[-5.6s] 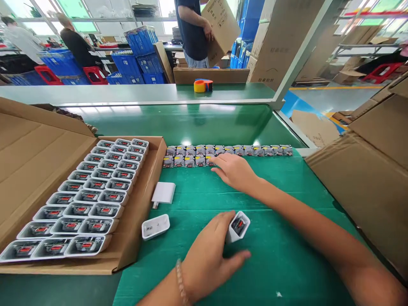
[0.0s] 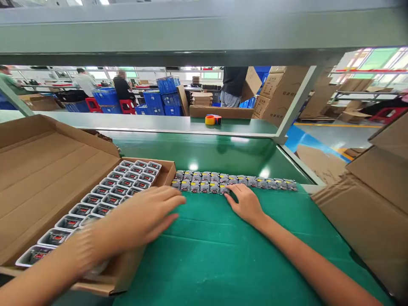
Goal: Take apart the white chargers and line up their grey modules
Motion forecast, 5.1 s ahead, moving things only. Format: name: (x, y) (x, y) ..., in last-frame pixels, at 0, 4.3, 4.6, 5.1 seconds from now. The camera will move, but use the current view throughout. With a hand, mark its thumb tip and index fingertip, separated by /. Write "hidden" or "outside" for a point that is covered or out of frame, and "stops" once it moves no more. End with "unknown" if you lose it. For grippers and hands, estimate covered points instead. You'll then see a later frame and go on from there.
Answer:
white charger casing: hidden (200, 294) (213, 235) (222, 238)
white charger casing: hidden (197, 267) (202, 247) (209, 227)
white charger casing: (36, 256) outside (233, 227) (235, 247)
left hand: (190, 214)/(197, 206) (159, 240)/(162, 215) (185, 236)/(192, 228) (215, 251)/(215, 248)
right hand: (226, 193)/(225, 188) (203, 290)/(191, 259) (230, 220)/(212, 222) (220, 256)/(219, 212)

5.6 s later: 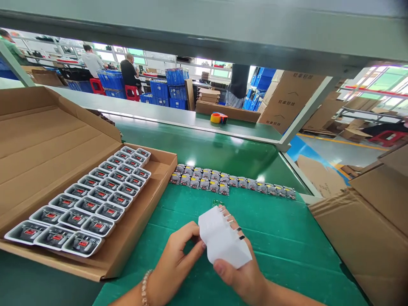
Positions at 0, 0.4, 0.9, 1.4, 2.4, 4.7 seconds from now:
white charger casing: (224, 239) (224, 238) (220, 243) (221, 238) (209, 234) outside
white charger casing: (212, 224) (212, 221) (208, 225) (207, 223) (240, 197) (243, 235)
white charger casing: (232, 251) (233, 252) (232, 255) (232, 250) (258, 195) (255, 218)
grey module with green circuit board: hidden hidden hidden hidden (202, 233) outside
left hand: (208, 244)/(206, 248) (204, 242)/(206, 249) (207, 244)/(209, 247) (207, 242)/(208, 244) (202, 239)/(199, 246) outside/(185, 302)
right hand: (217, 265)/(218, 212) (218, 270)/(220, 208) (221, 268)/(221, 210) (220, 258)/(215, 218) (243, 196)/(239, 188) outside

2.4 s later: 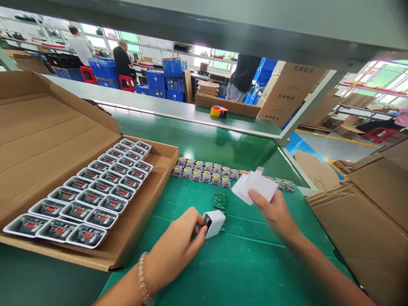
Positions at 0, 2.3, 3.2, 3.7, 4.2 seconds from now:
white charger casing: (214, 224) outside (202, 259) (201, 254) (200, 254)
white charger casing: (244, 189) (244, 225) stops
white charger casing: (262, 187) (257, 209) stops
grey module with green circuit board: (207, 223) outside (202, 261) (204, 251) (203, 253)
left hand: (207, 228)/(204, 235) outside/(196, 286) (207, 263)/(212, 225) (208, 260)/(209, 221) (206, 258)/(207, 215)
right hand: (249, 187)/(243, 181) outside/(188, 305) (209, 262)/(199, 258) (213, 259)/(213, 271) (213, 248)/(217, 262)

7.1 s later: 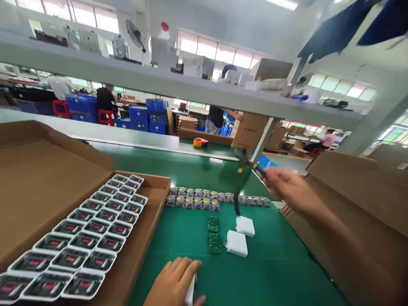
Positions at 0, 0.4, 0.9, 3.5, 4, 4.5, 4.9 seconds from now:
black and yellow cutting pliers: (245, 165) (231, 243) (217, 290) (252, 210) (230, 207) (246, 193) (267, 178)
white charger casing: (191, 291) (193, 290) (189, 283) hidden hidden hidden hidden
grey module with green circuit board: (213, 224) (213, 224) (213, 224) (213, 224) (213, 224) (229, 223) (244, 217)
grey module with green circuit board: hidden (194, 303) outside (235, 207) (227, 208) stops
left hand: (204, 302)/(202, 271) outside/(203, 268) (189, 290)/(199, 266) unknown
right hand: (265, 176)/(260, 186) (248, 250)/(230, 262) (230, 295)/outside (253, 224)/(253, 210) (235, 215)/(231, 207) (246, 200)/(245, 188) (267, 186)/(264, 177)

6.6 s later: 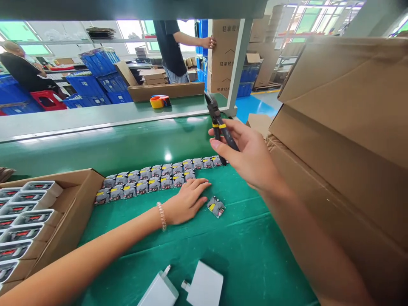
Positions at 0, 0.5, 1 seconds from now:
black and yellow cutting pliers: (217, 122) (216, 126) (212, 131)
grey module with green circuit board: (216, 207) (207, 179) (201, 175)
left hand: (212, 203)/(216, 191) (209, 184)/(212, 178) (200, 162)/(198, 163)
right hand: (213, 142)/(212, 125) (211, 144)/(210, 124) (206, 149)/(205, 129)

